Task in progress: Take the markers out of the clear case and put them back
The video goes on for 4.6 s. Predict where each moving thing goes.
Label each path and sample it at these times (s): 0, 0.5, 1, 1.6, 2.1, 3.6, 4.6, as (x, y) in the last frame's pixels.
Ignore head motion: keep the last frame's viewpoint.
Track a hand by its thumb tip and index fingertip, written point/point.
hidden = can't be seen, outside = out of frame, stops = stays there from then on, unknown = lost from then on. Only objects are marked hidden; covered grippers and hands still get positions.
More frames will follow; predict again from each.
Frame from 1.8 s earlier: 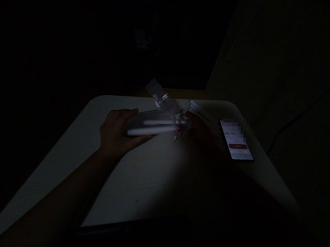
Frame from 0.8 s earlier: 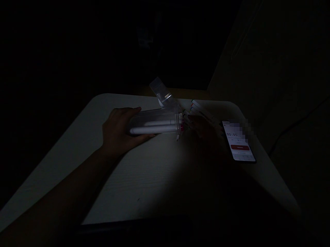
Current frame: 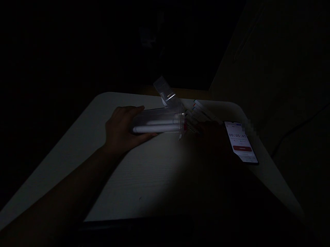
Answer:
white marker: hidden hidden (205, 119) (216, 112) (208, 115) (163, 120) hidden
right hand: (195, 131)/(196, 126) (190, 134)/(192, 126) (200, 126)/(200, 121) (231, 111)/(244, 103) (228, 113)/(240, 102) (195, 131)/(187, 119) (197, 133)/(194, 124)

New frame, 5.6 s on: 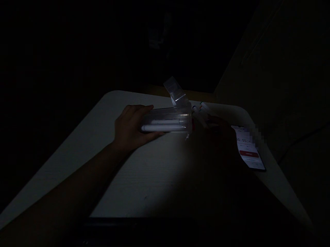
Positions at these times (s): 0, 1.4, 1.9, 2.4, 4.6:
white marker: (209, 119) (210, 116) (223, 118) (214, 119) (169, 121)
right hand: (204, 124)/(206, 116) (218, 120)/(218, 115) (242, 113)/(253, 106) (244, 114)/(246, 108) (200, 129)/(201, 122)

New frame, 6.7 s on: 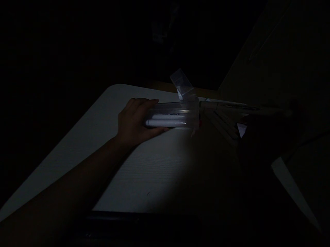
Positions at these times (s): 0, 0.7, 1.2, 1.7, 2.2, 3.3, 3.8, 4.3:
white marker: (242, 108) (193, 114) (184, 112) (174, 110) (175, 114) (174, 118) stops
right hand: (281, 112)/(284, 95) (216, 121)/(217, 111) (217, 121)/(216, 106) (204, 131)/(202, 105) (207, 123)/(200, 116) (207, 123)/(202, 121) unknown

